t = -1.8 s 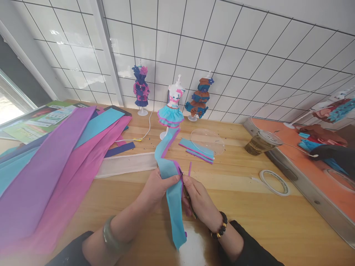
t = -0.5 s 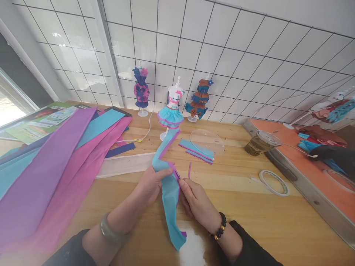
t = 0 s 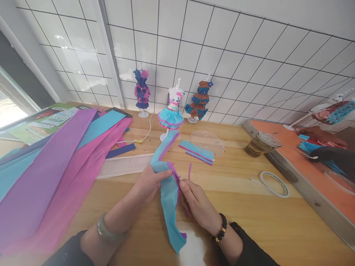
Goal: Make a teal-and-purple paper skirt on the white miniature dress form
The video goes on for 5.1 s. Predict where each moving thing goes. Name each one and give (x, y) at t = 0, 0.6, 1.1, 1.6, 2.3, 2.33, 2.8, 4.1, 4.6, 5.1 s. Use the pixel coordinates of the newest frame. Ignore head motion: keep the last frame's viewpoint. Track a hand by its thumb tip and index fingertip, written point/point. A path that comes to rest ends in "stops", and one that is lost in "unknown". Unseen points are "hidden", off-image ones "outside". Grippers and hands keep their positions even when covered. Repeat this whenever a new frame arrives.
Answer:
long teal paper strip with purple edge: (169, 187) (168, 188) (165, 185) (161, 185) (168, 188) (168, 188) (170, 188) (169, 194) stops
black and yellow thread snips: (181, 189) (182, 191) (181, 188) (195, 180) (195, 177) (196, 176) (191, 185) (188, 183) (189, 196) (190, 202)
left hand: (175, 170)/(175, 167) (174, 171)/(173, 172) (171, 167)/(170, 166) (167, 167)/(169, 163) (180, 181)/(184, 178) (179, 181)/(184, 178) (178, 176)/(177, 177) (179, 184)/(180, 185) (177, 172)/(182, 192) (175, 175)/(175, 191)
right hand: (181, 181)/(183, 198) (182, 181)/(184, 203) (182, 182)/(184, 203) (200, 169)/(184, 177) (183, 180)/(181, 179) (184, 179)/(182, 176) (180, 190)/(190, 201) (178, 189)/(181, 208) (178, 210)/(184, 223) (176, 218)/(186, 229)

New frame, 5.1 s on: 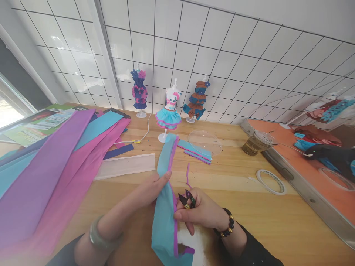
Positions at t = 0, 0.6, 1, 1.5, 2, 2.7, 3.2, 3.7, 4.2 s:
black and yellow thread snips: (187, 201) (185, 189) (194, 175) (187, 179) (185, 180) (186, 185) (180, 191) (180, 192) (179, 195)
left hand: (173, 175)/(173, 190) (171, 172)/(172, 166) (165, 163)/(166, 162) (164, 162)/(166, 162) (161, 159)/(161, 159) (163, 163)/(161, 157) (164, 163)/(161, 157) (170, 169)/(168, 157) (168, 167)/(166, 158)
right hand: (174, 217)/(183, 228) (172, 198)/(187, 216) (179, 182)/(177, 180) (174, 185)/(170, 183) (172, 190)/(171, 183) (189, 173)/(180, 184) (179, 181)/(182, 201) (177, 180)/(179, 199) (175, 183)/(177, 198)

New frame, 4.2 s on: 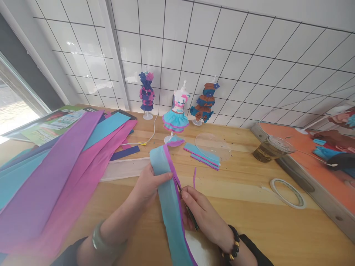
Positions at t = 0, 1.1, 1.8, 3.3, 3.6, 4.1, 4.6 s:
long teal paper strip with purple edge: (169, 199) (174, 203) stops
left hand: (176, 173)/(173, 162) (180, 177)/(178, 165) (180, 177)/(177, 165) (181, 178)/(180, 166) (181, 179)/(180, 167) (176, 173)/(176, 162) (172, 169)/(171, 160)
right hand: (182, 190)/(184, 206) (185, 187)/(184, 201) (185, 187)/(186, 202) (185, 187)/(188, 204) (185, 188)/(189, 204) (183, 188)/(187, 204) (189, 185)/(188, 203)

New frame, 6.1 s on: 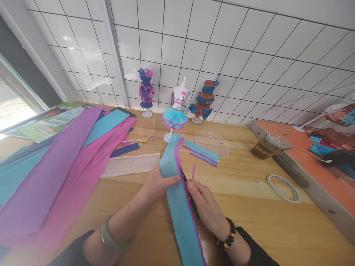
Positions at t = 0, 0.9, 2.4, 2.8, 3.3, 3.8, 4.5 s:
long teal paper strip with purple edge: (177, 201) (178, 202) (180, 203) (174, 205) (168, 206) (168, 208) (173, 209)
left hand: (184, 176)/(183, 165) (184, 176)/(184, 166) (186, 177)/(186, 168) (178, 166)/(178, 165) (177, 167)/(175, 162) (179, 168)/(177, 162) (185, 175)/(183, 167)
right hand: (188, 182)/(192, 198) (189, 182)/(192, 198) (188, 182)/(190, 198) (187, 184)/(190, 202) (185, 186)/(185, 205) (185, 188)/(184, 207) (187, 183)/(180, 192)

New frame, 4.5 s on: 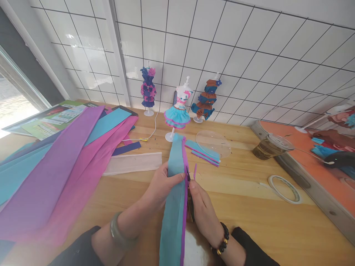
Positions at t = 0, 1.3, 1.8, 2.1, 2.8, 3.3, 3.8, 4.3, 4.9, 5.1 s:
long teal paper strip with purple edge: (175, 207) (179, 207) (184, 207) (182, 207) stops
black and yellow thread snips: (190, 194) (190, 191) (193, 189) (191, 190) (191, 191) (191, 191) (189, 190) (198, 188) (193, 191) (195, 190)
left hand: (187, 173)/(185, 166) (186, 165)/(187, 165) (186, 160)/(187, 160) (186, 160)/(187, 159) (184, 160)/(186, 160) (184, 161)/(186, 161) (180, 157)/(181, 158) (179, 157)/(180, 159) (187, 164)/(185, 167) (191, 168)/(188, 168)
right hand: (190, 182)/(182, 190) (191, 182)/(185, 194) (194, 180)/(188, 193) (193, 181)/(189, 194) (192, 181)/(190, 196) (191, 181)/(191, 196) (191, 181)/(192, 198) (201, 177)/(190, 188) (195, 180)/(191, 198) (197, 178)/(191, 196)

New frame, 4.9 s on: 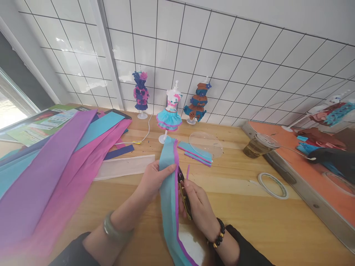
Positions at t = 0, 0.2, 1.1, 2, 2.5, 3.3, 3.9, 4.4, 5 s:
long teal paper strip with purple edge: (170, 208) (171, 209) (174, 213) (175, 213) (175, 213) (171, 215) (175, 216) (177, 217) (178, 221)
left hand: (178, 165)/(176, 168) (181, 169)/(179, 169) (185, 175)/(184, 171) (186, 174)/(184, 170) (186, 175)/(184, 171) (175, 162)/(179, 166) (176, 166)/(175, 162) (176, 167)/(174, 163) (181, 172)/(179, 169)
right hand: (186, 181)/(182, 199) (187, 179)/(182, 197) (189, 179)/(186, 193) (189, 179)/(182, 190) (189, 179)/(182, 190) (183, 183)/(184, 200) (184, 184)/(185, 200) (184, 183)/(186, 198) (186, 181)/(185, 196)

